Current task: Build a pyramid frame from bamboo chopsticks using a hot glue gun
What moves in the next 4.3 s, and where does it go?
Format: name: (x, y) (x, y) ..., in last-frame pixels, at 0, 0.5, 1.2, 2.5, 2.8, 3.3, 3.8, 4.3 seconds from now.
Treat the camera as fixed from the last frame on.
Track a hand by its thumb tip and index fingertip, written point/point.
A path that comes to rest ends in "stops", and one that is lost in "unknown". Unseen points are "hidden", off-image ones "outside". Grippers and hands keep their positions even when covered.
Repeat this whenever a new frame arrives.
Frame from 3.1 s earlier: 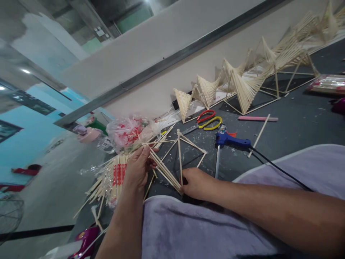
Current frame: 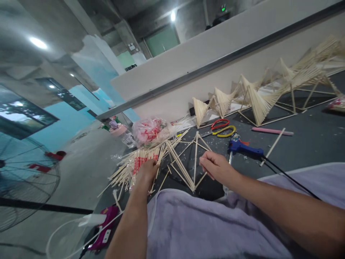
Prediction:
single bamboo chopstick: hidden (152, 156) (171, 157) (170, 162) (176, 165) (179, 167) (175, 163) (175, 162)
left hand: (159, 165)/(157, 167) (156, 165)/(153, 164) (182, 175)/(183, 172) (179, 169)/(179, 170) (184, 169)/(183, 171) (176, 168)/(178, 165) (173, 161)/(173, 162) (175, 160)/(176, 161)
right hand: (201, 160)/(203, 167) (197, 169)/(196, 172) (194, 187)/(190, 183) (210, 167)/(207, 167) (202, 180)/(200, 180) (199, 186)/(204, 191) (204, 177)/(200, 179) (199, 182)/(196, 182)

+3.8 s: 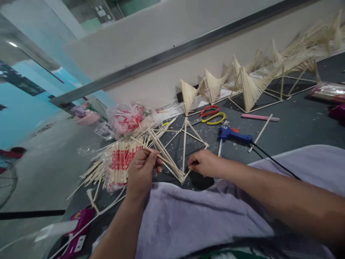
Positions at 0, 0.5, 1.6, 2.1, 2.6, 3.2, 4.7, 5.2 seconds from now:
single bamboo chopstick: (160, 156) (161, 154) (163, 149) stops
left hand: (157, 153)/(158, 155) (160, 153)/(161, 154) (169, 151)/(160, 142) (169, 149)/(151, 136) (169, 148)/(163, 146) (170, 147)/(169, 151) (170, 145)/(169, 149) (170, 145)/(168, 148)
right hand: (193, 168)/(189, 171) (187, 174)/(184, 174) (183, 175)/(183, 175) (184, 175)/(184, 174) (185, 175)/(184, 174) (188, 177)/(183, 175) (184, 177)/(180, 175) (184, 178)/(180, 175)

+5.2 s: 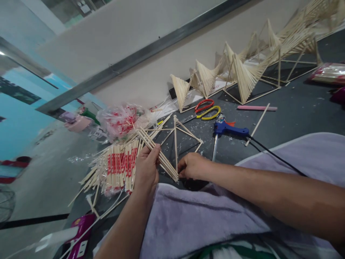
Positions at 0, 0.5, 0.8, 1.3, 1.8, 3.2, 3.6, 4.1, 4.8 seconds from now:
single bamboo chopstick: (155, 148) (156, 148) (156, 148) (155, 148) (155, 147) (159, 151) (159, 151) (149, 151) (201, 216)
left hand: (161, 146)/(160, 150) (161, 146)/(161, 148) (162, 146)/(160, 148) (160, 146)/(160, 149) (150, 143)/(151, 137) (140, 125)/(136, 121) (142, 131)/(136, 130) (118, 128)/(111, 134) (152, 197)/(155, 200)
right hand: (179, 178)/(176, 175) (179, 176)/(177, 174) (179, 177)/(177, 176) (176, 175)/(177, 176) (176, 174)/(177, 176) (180, 173)/(178, 172) (180, 173)/(179, 174) (180, 177)/(177, 176) (160, 200)/(163, 198)

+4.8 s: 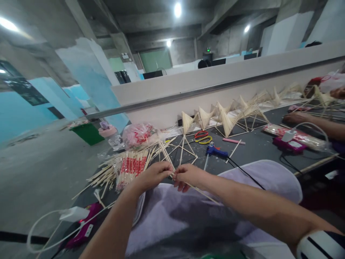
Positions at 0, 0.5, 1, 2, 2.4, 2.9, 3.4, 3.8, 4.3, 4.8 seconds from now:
single bamboo chopstick: (196, 189) (192, 193) (186, 203) (161, 204) (158, 201) (157, 200) (160, 205) (159, 214) (159, 227) (165, 220)
scissors with red and yellow handles: (199, 139) (199, 139) (199, 139) (199, 139) (199, 139) (199, 140) (213, 122) (218, 180) (197, 199) (193, 200)
left hand: (171, 173)/(171, 177) (170, 177)/(172, 179) (171, 184)/(173, 178) (153, 179)/(153, 174) (153, 182)/(154, 180) (154, 182)/(156, 180) (154, 181)/(155, 178) (159, 184)/(162, 183) (168, 193)/(166, 194) (171, 194)/(169, 194)

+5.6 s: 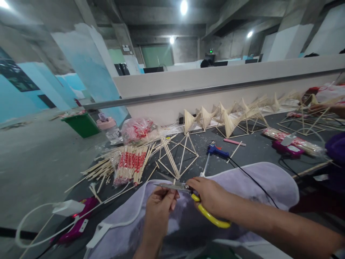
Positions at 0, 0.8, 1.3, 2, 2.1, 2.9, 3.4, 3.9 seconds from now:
single bamboo chopstick: (169, 212) (167, 220) (171, 223) (171, 225) (172, 225) (176, 229) (176, 228) (175, 231)
scissors with red and yellow handles: (194, 195) (194, 195) (198, 196) (200, 197) (201, 197) (204, 201) (203, 201) (205, 202)
left hand: (176, 189)/(174, 193) (178, 188)/(175, 191) (181, 192)/(177, 197) (180, 194)/(177, 200) (181, 194)/(178, 201) (181, 200)/(182, 204) (185, 196)/(182, 204) (185, 199)/(182, 206)
right hand: (198, 203)/(189, 192) (197, 201)/(191, 191) (201, 203)/(194, 193) (204, 205)/(195, 194) (204, 205)/(196, 195) (209, 209)/(199, 198) (208, 208)/(200, 197) (211, 210)/(200, 199)

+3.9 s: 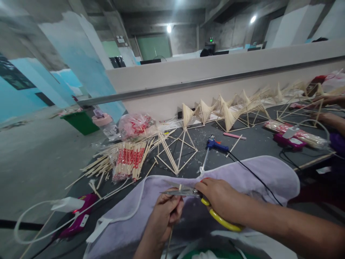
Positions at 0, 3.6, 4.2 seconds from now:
single bamboo chopstick: (172, 227) (152, 201) (166, 167)
scissors with red and yellow handles: (203, 198) (140, 153) (140, 153)
left hand: (182, 195)/(179, 202) (156, 187)/(156, 185) (168, 153)/(166, 149)
right hand: (209, 205)/(198, 194) (231, 153)/(223, 147) (222, 144)/(219, 136)

